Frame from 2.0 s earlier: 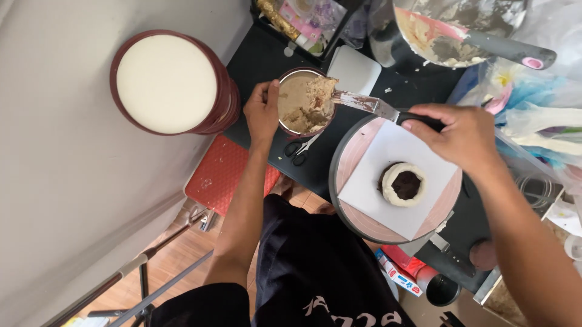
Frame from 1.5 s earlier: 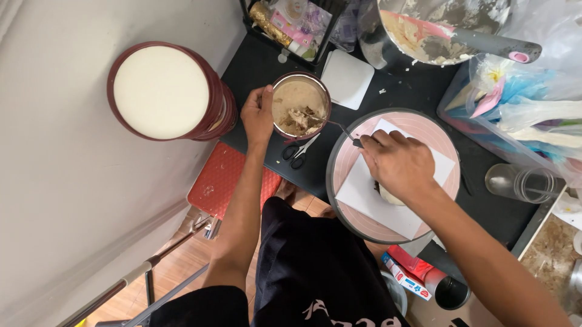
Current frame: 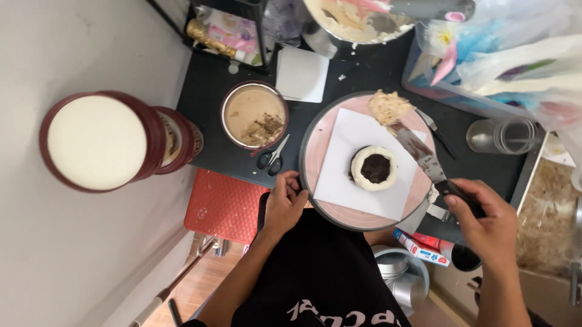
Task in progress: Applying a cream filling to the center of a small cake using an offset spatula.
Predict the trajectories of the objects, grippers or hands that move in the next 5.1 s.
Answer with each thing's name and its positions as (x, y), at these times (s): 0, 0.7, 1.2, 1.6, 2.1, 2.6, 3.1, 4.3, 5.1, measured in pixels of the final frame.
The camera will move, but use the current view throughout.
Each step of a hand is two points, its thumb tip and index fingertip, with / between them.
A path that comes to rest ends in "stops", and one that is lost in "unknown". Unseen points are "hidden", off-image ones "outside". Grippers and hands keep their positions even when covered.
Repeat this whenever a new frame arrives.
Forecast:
offset spatula with black handle: (429, 165) (466, 240) (437, 240) (419, 235) (416, 233) (428, 232) (412, 233) (417, 230) (430, 227)
pink cake turntable with grey rim: (366, 162) (377, 169) stops
left hand: (303, 188)/(293, 175) (297, 183)/(303, 189) (302, 189)/(304, 192) (303, 190)/(304, 195) (302, 191)/(303, 196) (301, 191)/(303, 197) (301, 191)/(302, 197) (303, 192)/(301, 202) (302, 186)/(302, 181)
right hand: (446, 200)/(448, 186) (453, 277)/(470, 272) (436, 278)/(449, 271) (429, 277)/(436, 270) (424, 272)/(432, 265) (435, 274)/(445, 270) (421, 270)/(428, 263) (426, 270)/(434, 262) (451, 259)/(460, 241)

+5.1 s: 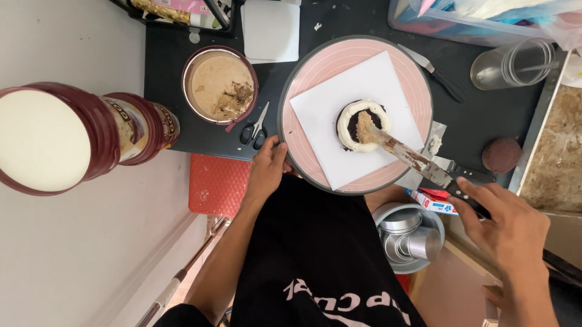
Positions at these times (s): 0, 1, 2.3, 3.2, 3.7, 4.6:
offset spatula with black handle: (429, 169) (436, 163) (432, 163) (434, 155) (440, 155) (426, 146)
left hand: (285, 145)/(286, 139) (300, 162)/(299, 160) (293, 146)/(280, 122) (284, 133)/(276, 110) (284, 132)/(276, 114) (285, 126)/(274, 108)
right hand: (454, 201)/(463, 180) (459, 191)/(472, 172) (459, 192)/(469, 170) (464, 183)/(473, 162) (471, 184)/(482, 158) (452, 170)/(461, 150)

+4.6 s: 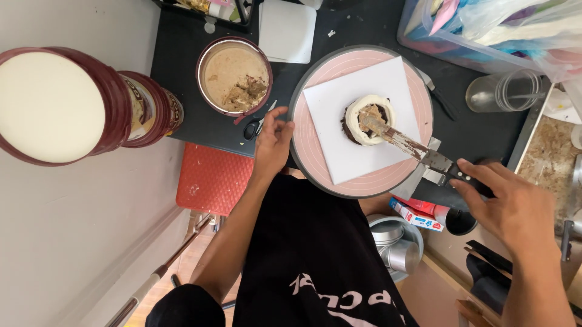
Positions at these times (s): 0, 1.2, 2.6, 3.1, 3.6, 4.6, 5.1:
offset spatula with black handle: (430, 159) (435, 163) (438, 165) (461, 172) (458, 150) (434, 128) (446, 145)
left hand: (292, 128)/(283, 110) (292, 121)/(286, 96) (293, 129)/(283, 102) (291, 127)/(281, 100) (290, 113)/(276, 97) (288, 126)/(282, 97) (284, 130)/(274, 101)
right hand: (454, 183)/(463, 165) (462, 190)/(474, 173) (466, 191)/(476, 170) (493, 202)/(501, 180) (508, 171)/(511, 154) (470, 144)/(474, 127) (483, 161)/(489, 142)

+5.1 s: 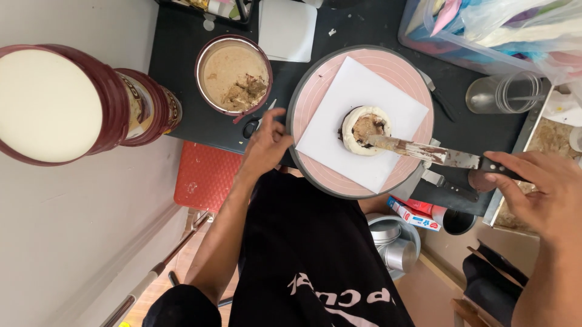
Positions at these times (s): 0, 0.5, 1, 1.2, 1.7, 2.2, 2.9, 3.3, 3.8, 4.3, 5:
offset spatula with black handle: (450, 157) (441, 154) (457, 157) (443, 154) (433, 141) (447, 156) (425, 162) (319, 91) (287, 74) (316, 80) (438, 149)
left hand: (287, 137)/(277, 108) (292, 136)/(278, 110) (293, 134)/(279, 101) (288, 123)/(279, 106) (293, 141)/(286, 113) (294, 136)/(284, 115) (264, 139)/(269, 132) (241, 120)/(245, 119) (247, 116)/(252, 117) (249, 119)/(254, 119) (288, 142)/(283, 126)
right hand: (488, 175)/(494, 156) (478, 175)/(482, 159) (495, 182)/(502, 166) (480, 174)/(486, 156) (466, 163)/(473, 145) (487, 178)/(495, 164) (467, 173)/(469, 151) (361, 79)/(363, 64) (317, 53)/(339, 53) (345, 60)/(364, 66) (483, 155)/(483, 146)

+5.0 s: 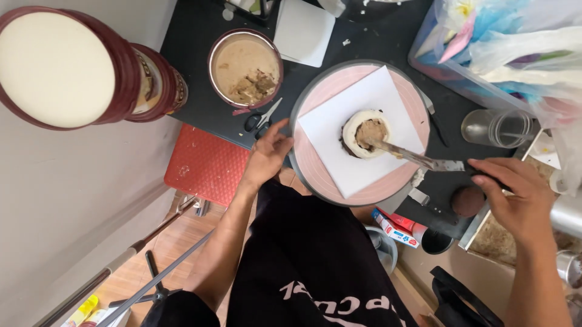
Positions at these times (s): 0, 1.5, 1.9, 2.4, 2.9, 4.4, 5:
offset spatula with black handle: (435, 163) (425, 156) (442, 152) (454, 153) (444, 146) (466, 148) (465, 150)
left hand: (292, 140)/(289, 125) (296, 152)/(283, 133) (294, 151)/(283, 127) (295, 148)/(285, 124) (294, 137)/(285, 121) (294, 146)/(284, 115) (298, 160)/(289, 146)
right hand: (476, 174)/(477, 165) (460, 172)/(459, 160) (480, 167)/(481, 156) (495, 169)/(497, 155) (480, 160)/(476, 150) (504, 161)/(504, 146) (503, 164)/(503, 151)

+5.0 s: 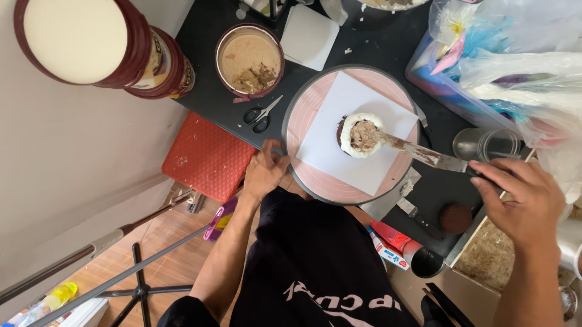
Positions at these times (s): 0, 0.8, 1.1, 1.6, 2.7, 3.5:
offset spatula with black handle: (438, 160) (345, 95) (320, 72) (285, 73) (245, 6) (245, 6)
pink cake turntable with grey rim: (350, 135) (360, 141) stops
left hand: (286, 159)/(278, 146) (278, 156)/(277, 154) (256, 154)/(256, 152) (267, 142)/(265, 139) (266, 102)/(257, 77) (269, 179)/(256, 164)
right hand: (472, 178)/(472, 165) (399, 94)/(396, 75) (366, 63)/(362, 46) (308, 77)/(305, 66) (490, 263)/(475, 258) (433, 222)/(465, 200)

